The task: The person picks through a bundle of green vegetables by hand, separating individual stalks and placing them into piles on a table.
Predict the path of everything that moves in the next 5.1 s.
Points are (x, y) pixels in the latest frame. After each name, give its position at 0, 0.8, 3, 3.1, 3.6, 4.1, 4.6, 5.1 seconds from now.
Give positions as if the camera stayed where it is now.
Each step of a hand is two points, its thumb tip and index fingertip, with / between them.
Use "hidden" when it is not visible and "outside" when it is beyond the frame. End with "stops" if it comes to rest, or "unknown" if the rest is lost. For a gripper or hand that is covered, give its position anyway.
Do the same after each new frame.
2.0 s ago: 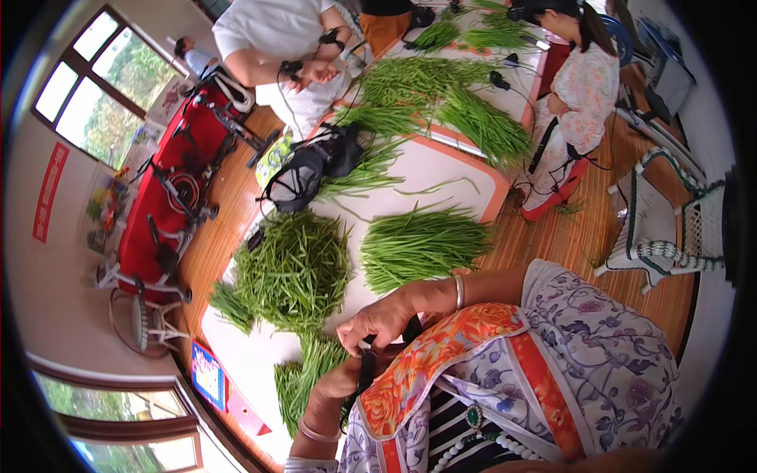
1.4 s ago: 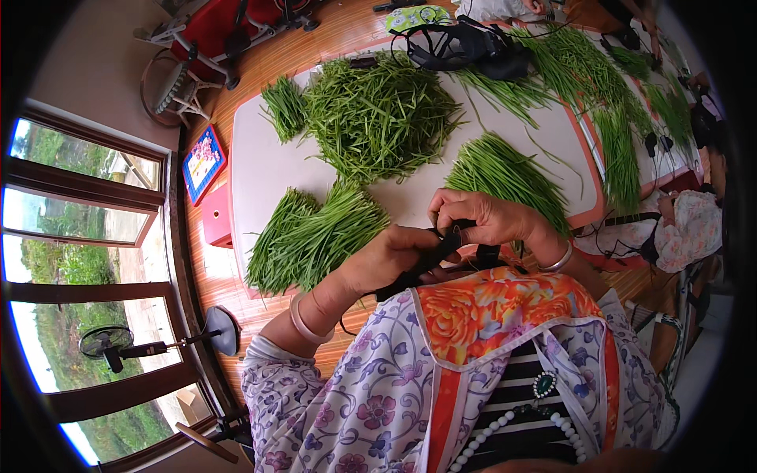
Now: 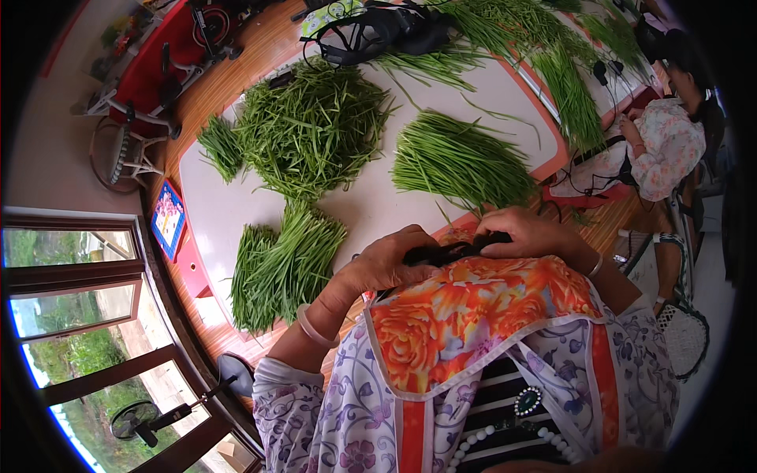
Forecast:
black strap with buckle: (457, 250) (475, 250) (451, 229) (450, 228) (450, 238) (464, 235) (460, 236) (450, 233)
left hand: (437, 270)/(439, 249) (461, 261)/(461, 248) (437, 218)/(433, 187) (430, 222)/(430, 193) (426, 250)/(430, 239) (453, 242)/(456, 238) (457, 234)/(462, 223) (455, 227)/(454, 219)
right hand: (484, 256)/(479, 237) (490, 263)/(490, 244) (474, 244)/(482, 222) (476, 243)/(482, 220) (468, 244)/(472, 226) (472, 245)/(473, 228) (467, 242)/(467, 226) (465, 241)/(469, 225)

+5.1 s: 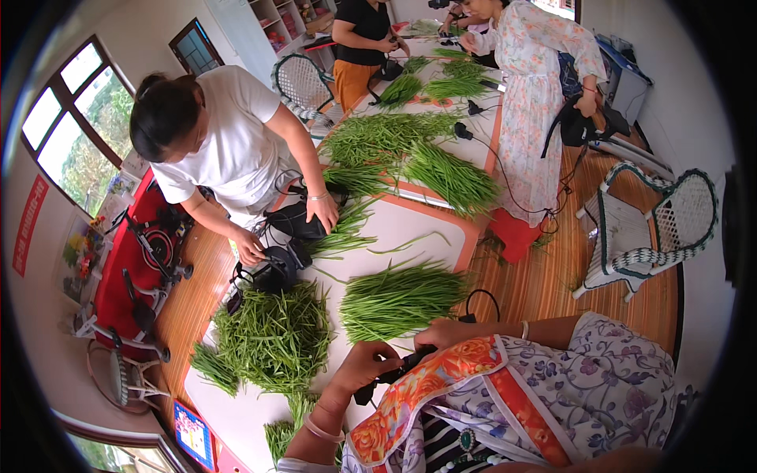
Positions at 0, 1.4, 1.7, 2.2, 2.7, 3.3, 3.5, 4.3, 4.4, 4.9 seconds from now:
black strap with buckle: (405, 364) (413, 375) (419, 381) (418, 385) (401, 390) (432, 356) (443, 345) (408, 363) (401, 370) (387, 370)
left hand: (401, 360)/(401, 354) (410, 394)/(402, 386) (409, 392)/(398, 385) (402, 398)/(400, 392) (400, 399)/(393, 386) (433, 371)/(431, 360) (450, 362)/(448, 352) (392, 364)/(385, 365) (383, 377)/(375, 376) (380, 384)/(377, 376)
right hand: (420, 362)/(420, 348) (425, 371)/(428, 356) (432, 377)/(429, 362) (437, 381)/(422, 370) (424, 377)/(411, 373) (444, 356)/(443, 351) (458, 351)/(452, 347) (424, 360)/(416, 346) (414, 365)/(408, 349) (397, 364)/(383, 352)

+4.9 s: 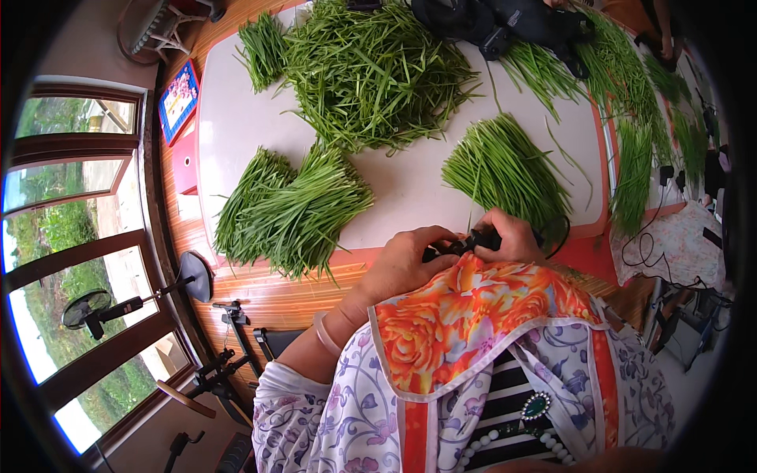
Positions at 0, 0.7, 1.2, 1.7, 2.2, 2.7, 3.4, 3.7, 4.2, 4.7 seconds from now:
black strap with buckle: (466, 244) (502, 244) (495, 244) (477, 245) (479, 245) (480, 257) (487, 251) (486, 250) (483, 237) (471, 228)
left hand: (451, 253)/(453, 238) (484, 263)/(492, 247) (475, 242)/(476, 237) (468, 257)/(459, 235) (465, 252)/(459, 243) (462, 261)/(460, 256) (475, 261)/(469, 258) (476, 252)/(472, 250) (468, 241)/(460, 239) (460, 243)/(450, 238)
right hand: (476, 247)/(480, 222) (502, 249)/(510, 228) (496, 249)/(502, 230) (490, 237)/(495, 221) (486, 243)/(493, 225) (492, 243)/(489, 241) (494, 260)/(490, 240) (498, 247)/(492, 234) (487, 243)/(492, 228) (482, 227)/(496, 220)

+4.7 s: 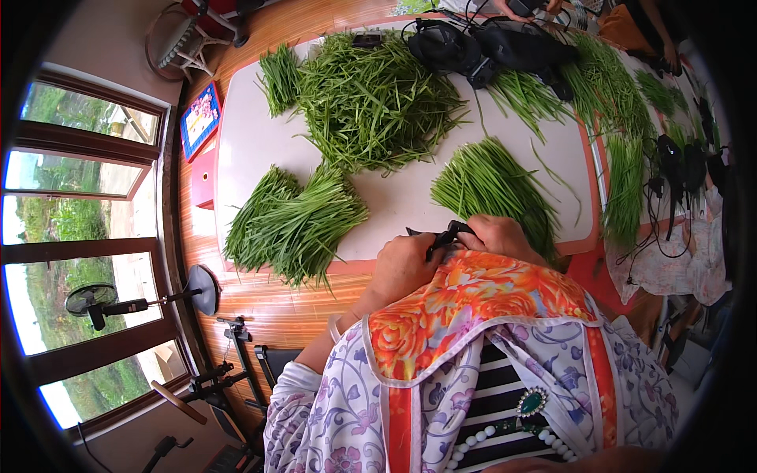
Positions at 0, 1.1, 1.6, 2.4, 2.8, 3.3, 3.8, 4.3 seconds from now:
black strap with buckle: (450, 234) (433, 223) (440, 211) (439, 223) (438, 225) (436, 235) (430, 229) (406, 233)
left hand: (439, 246)/(430, 243) (434, 240)/(427, 228) (447, 231)/(445, 220) (446, 243)/(447, 231) (443, 245)/(444, 232) (426, 251)/(435, 232) (416, 243)/(424, 227) (403, 237)/(411, 227)
right hand: (460, 233)/(475, 228) (451, 228)/(452, 224) (463, 226)/(455, 228) (455, 240)/(449, 238) (454, 240)/(448, 239) (450, 247)/(454, 233) (450, 230)/(458, 217) (427, 238)/(429, 220)

